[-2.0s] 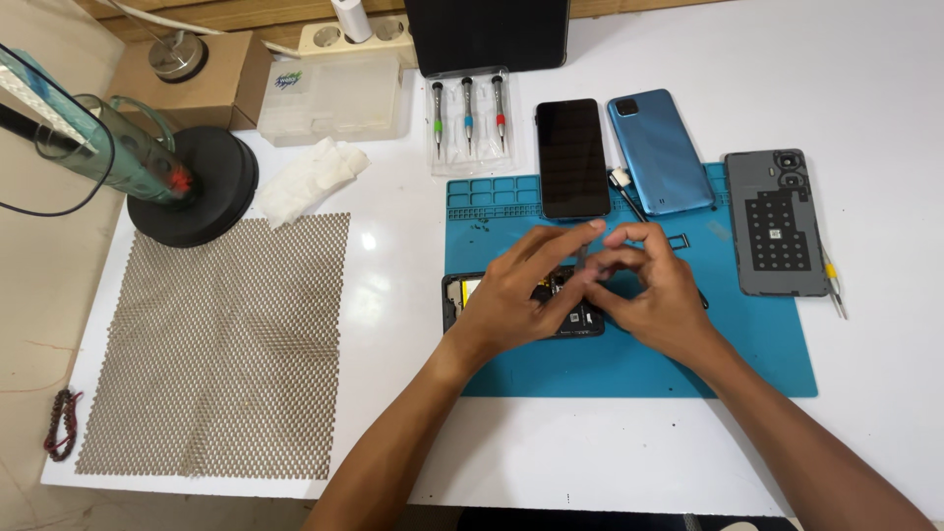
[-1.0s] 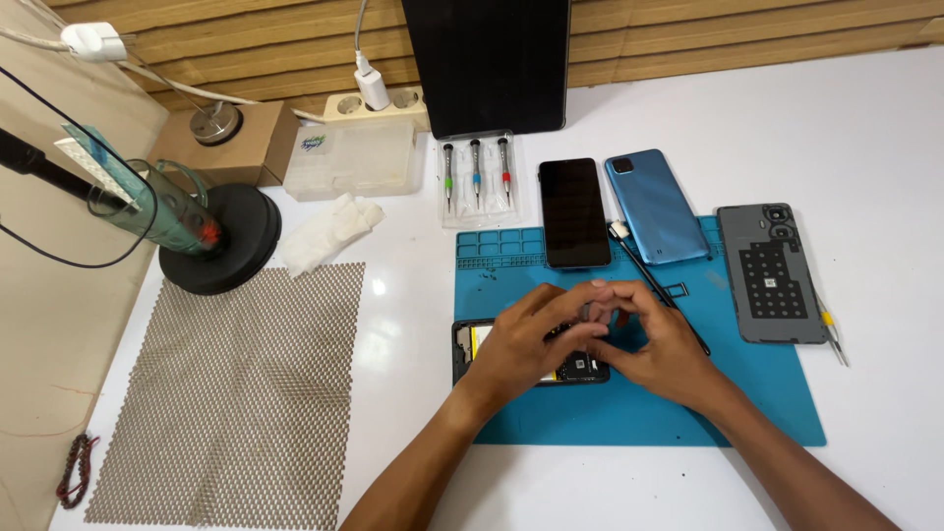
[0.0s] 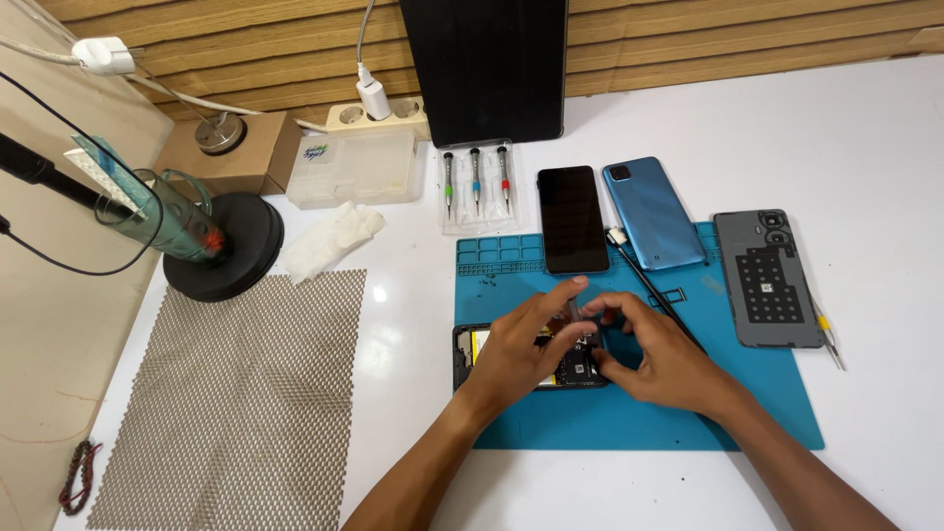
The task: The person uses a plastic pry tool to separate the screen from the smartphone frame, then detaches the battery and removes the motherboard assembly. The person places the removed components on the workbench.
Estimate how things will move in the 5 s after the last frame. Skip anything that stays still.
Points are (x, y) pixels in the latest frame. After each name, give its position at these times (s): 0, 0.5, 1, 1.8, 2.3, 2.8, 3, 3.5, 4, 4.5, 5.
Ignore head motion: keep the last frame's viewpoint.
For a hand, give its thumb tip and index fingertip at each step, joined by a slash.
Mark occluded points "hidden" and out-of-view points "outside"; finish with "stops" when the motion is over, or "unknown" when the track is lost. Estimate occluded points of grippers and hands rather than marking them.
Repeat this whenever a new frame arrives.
screwdriver with orange band: (574, 310) (450, 275) (444, 314) (450, 306) (450, 306) (450, 306) (450, 306) (450, 306) (450, 306) (450, 306) (443, 282)
left hand: (591, 333)/(582, 278) (465, 293)/(442, 246) (454, 321)/(441, 309) (528, 403)/(526, 321) (529, 399)/(531, 318) (530, 399)/(530, 318) (528, 401)/(530, 320) (530, 402)/(533, 319) (530, 406)/(530, 320) (443, 302)/(421, 292) (461, 285)/(456, 274)
right hand: (595, 361)/(592, 310) (583, 403)/(576, 311) (585, 406)/(578, 310) (585, 407)/(574, 317) (584, 412)/(582, 312) (585, 408)/(583, 317) (580, 409)/(584, 317) (584, 406)/(585, 314) (581, 406)/(589, 315) (579, 409)/(585, 320) (573, 400)/(580, 310)

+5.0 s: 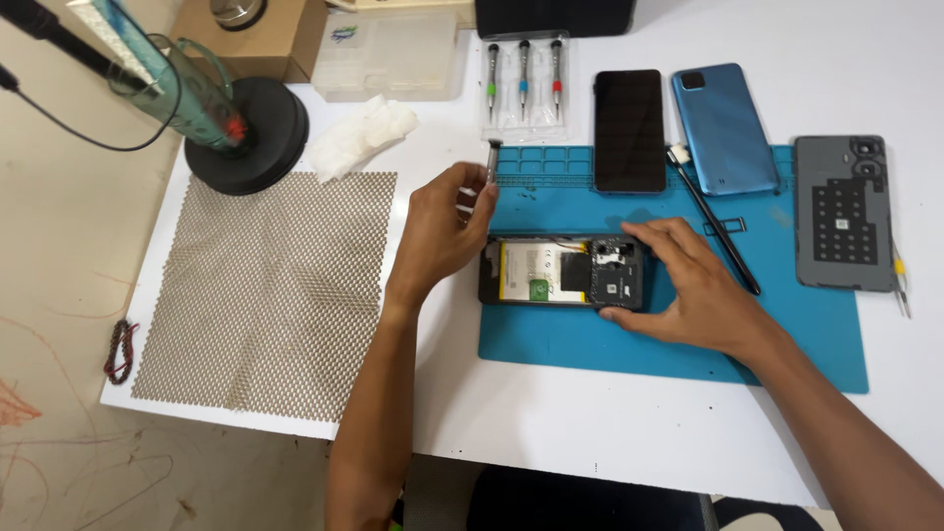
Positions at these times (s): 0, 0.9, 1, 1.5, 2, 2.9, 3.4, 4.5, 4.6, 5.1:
screwdriver with orange band: (490, 177) (629, 262) (628, 262) (642, 278) (643, 286) (628, 268) (632, 271) (615, 248) (606, 234) (450, 194)
left hand: (498, 193)/(493, 182) (615, 286)/(634, 240) (617, 286)/(636, 243) (622, 304)/(646, 266) (634, 312)/(655, 267) (622, 296)/(639, 253) (628, 301)/(644, 249) (627, 284)/(629, 201) (621, 274)/(614, 184) (467, 213)/(425, 148)
right hand: (609, 324)/(626, 231) (616, 325)/(622, 227) (616, 325)/(622, 228) (617, 326)/(625, 227) (620, 321)/(627, 220) (621, 302)/(640, 246) (614, 304)/(634, 251) (621, 326)/(621, 228) (618, 326)/(619, 230) (613, 323)/(616, 237)

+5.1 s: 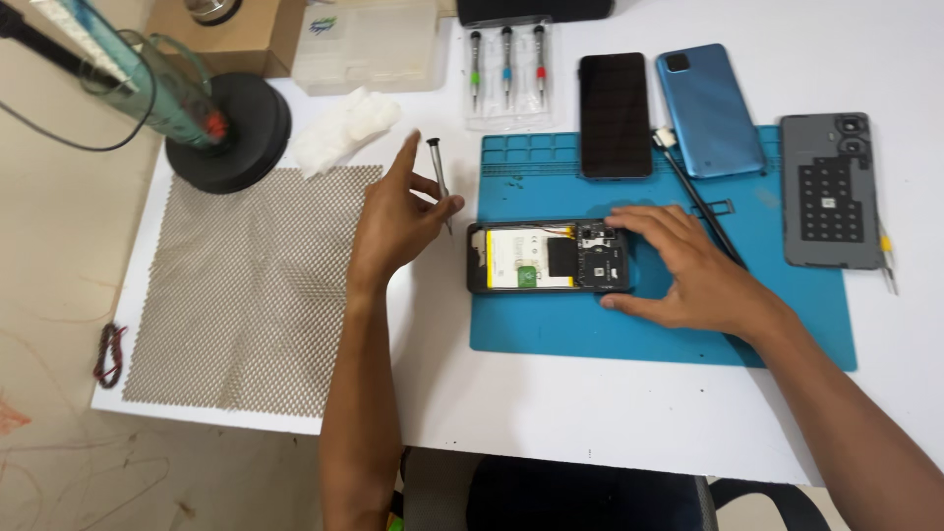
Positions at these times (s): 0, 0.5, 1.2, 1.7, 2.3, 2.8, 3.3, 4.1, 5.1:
opened smartphone body with battery: (547, 257) (545, 259) (556, 257) (559, 259) (557, 259) (558, 261) (558, 264) (570, 264) (570, 276)
black phone midframe: (556, 257) (553, 259) (564, 257) (567, 259) (567, 260) (566, 261) (566, 264) (580, 263) (578, 273)
screwdriver with orange band: (441, 184) (450, 211) (475, 197) stops
left hand: (459, 204)/(416, 139) (475, 204)/(456, 188) (548, 310)/(561, 220) (543, 302)/(564, 220) (544, 303)/(565, 220) (549, 302)/(557, 225) (550, 303)/(553, 229) (572, 312)/(562, 233) (574, 325)/(561, 241)
right hand: (607, 312)/(610, 225) (612, 313)/(614, 222) (617, 312)/(619, 213) (615, 313)/(622, 224) (618, 315)/(620, 225) (620, 271)/(631, 242) (618, 263)/(628, 242) (633, 244)/(642, 228) (627, 244)/(640, 256)

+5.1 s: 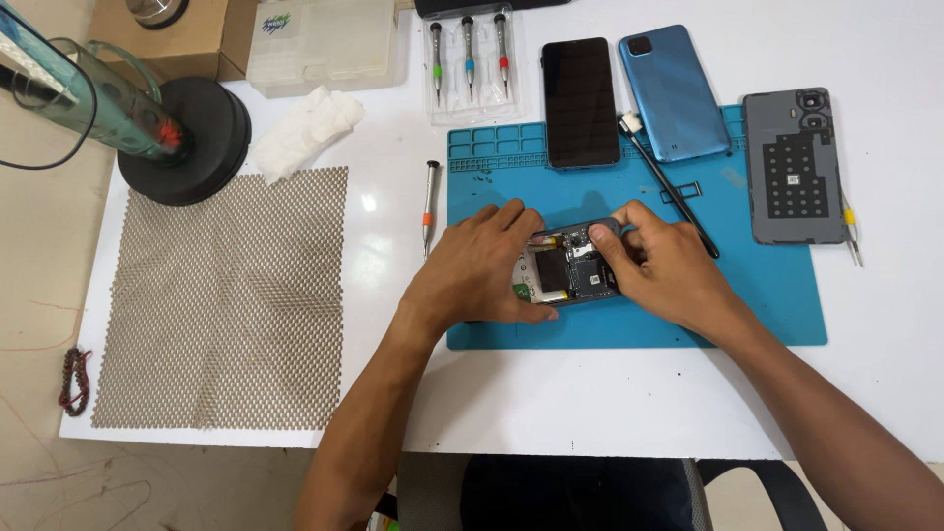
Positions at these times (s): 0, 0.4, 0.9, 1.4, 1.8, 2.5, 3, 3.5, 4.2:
black phone midframe: (547, 267) (550, 258) (521, 239) (499, 223) (444, 162) (495, 153) (629, 169) (821, 152) (816, 175)
left hand: (549, 319)/(530, 235) (552, 311)/(541, 217) (531, 285)/(513, 195) (518, 268)/(485, 178) (480, 184)/(416, 135) (464, 162)/(476, 139) (579, 220)/(572, 189) (600, 247)/(599, 217) (565, 251)/(560, 216)
right hand: (596, 233)/(610, 244) (603, 226)/(614, 225) (573, 320)/(569, 308) (552, 338)/(547, 324) (547, 248)/(560, 243) (542, 215)/(517, 186) (666, 190)/(650, 191) (855, 168)/(864, 164) (842, 151)/(855, 133)

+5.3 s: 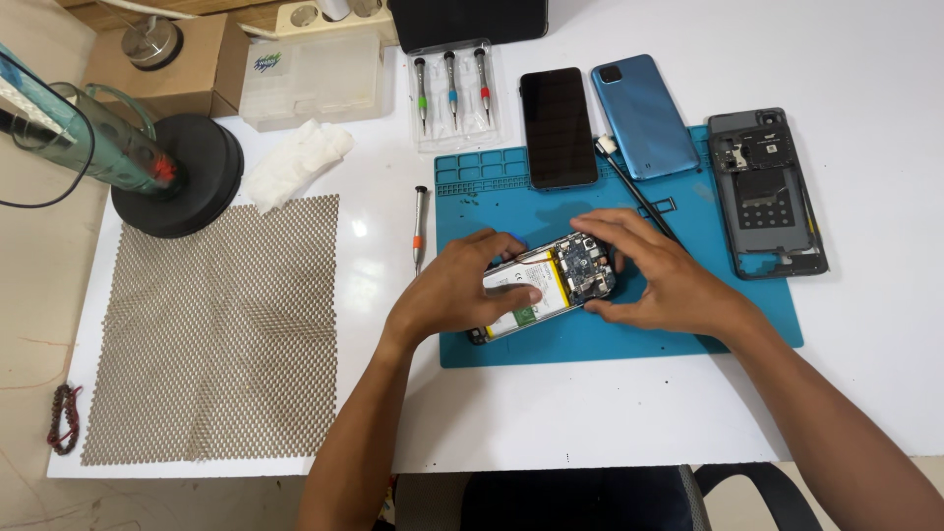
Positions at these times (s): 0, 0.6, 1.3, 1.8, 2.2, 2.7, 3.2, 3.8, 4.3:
opened smartphone body with battery: (540, 289) (557, 296) (559, 295) (562, 294) (562, 293) (563, 293) (562, 290) stops
small flex cable part: hidden hidden hidden hidden (570, 246) (581, 243) (606, 212) (657, 189) (698, 193)
left hand: (535, 298)/(521, 261) (563, 297)/(548, 269) (563, 293)/(549, 265) (563, 278)/(549, 249) (554, 261)/(551, 252) (572, 288)/(546, 231) (572, 289)/(546, 240) stops
right hand: (588, 319)/(567, 228) (584, 278)/(580, 254) (582, 260)/(588, 247) (584, 257)/(592, 245) (581, 256)/(590, 245) (587, 251)/(597, 243) (608, 228)/(614, 218) (675, 206)/(677, 195) (715, 192)/(712, 180)

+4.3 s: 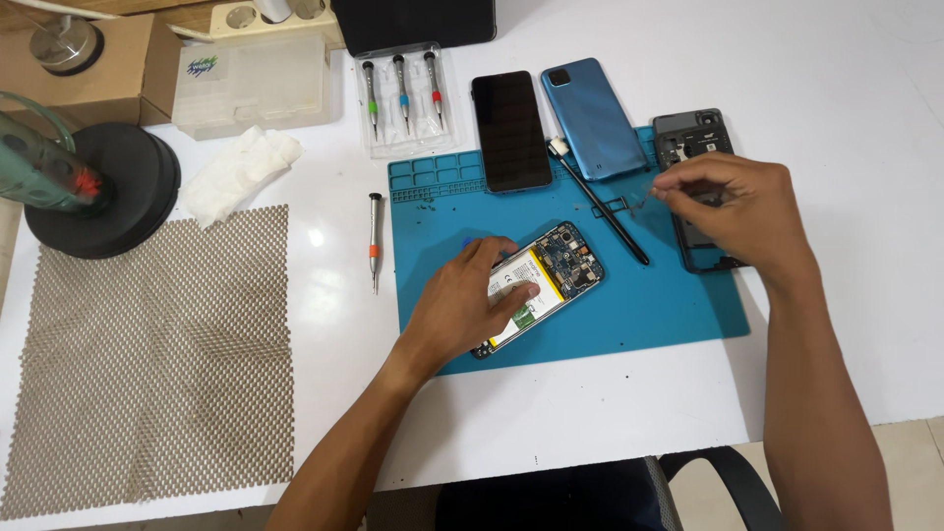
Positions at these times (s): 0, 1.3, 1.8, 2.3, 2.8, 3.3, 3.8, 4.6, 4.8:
opened smartphone body with battery: (529, 289) (532, 261) (481, 231) (528, 248) (525, 252) (535, 243) (541, 242) stops
screwdriver with orange band: (373, 242) (373, 242) (373, 242) (373, 242) (373, 236) (389, 236) (454, 218) (467, 228) (484, 241)
left hand: (534, 292)/(509, 250) (528, 266)/(507, 249) (474, 229)/(475, 218) (522, 261)/(512, 251) (373, 240)/(347, 241) (393, 247)/(386, 247) (474, 234)/(464, 214) (490, 240)/(472, 215) (503, 249)/(498, 230)
right hand: (664, 192)/(661, 181) (599, 222)/(598, 194) (600, 212)/(600, 195) (551, 276)/(543, 261) (555, 274)/(543, 259) (558, 269)/(551, 244) (559, 268)/(554, 233) stops

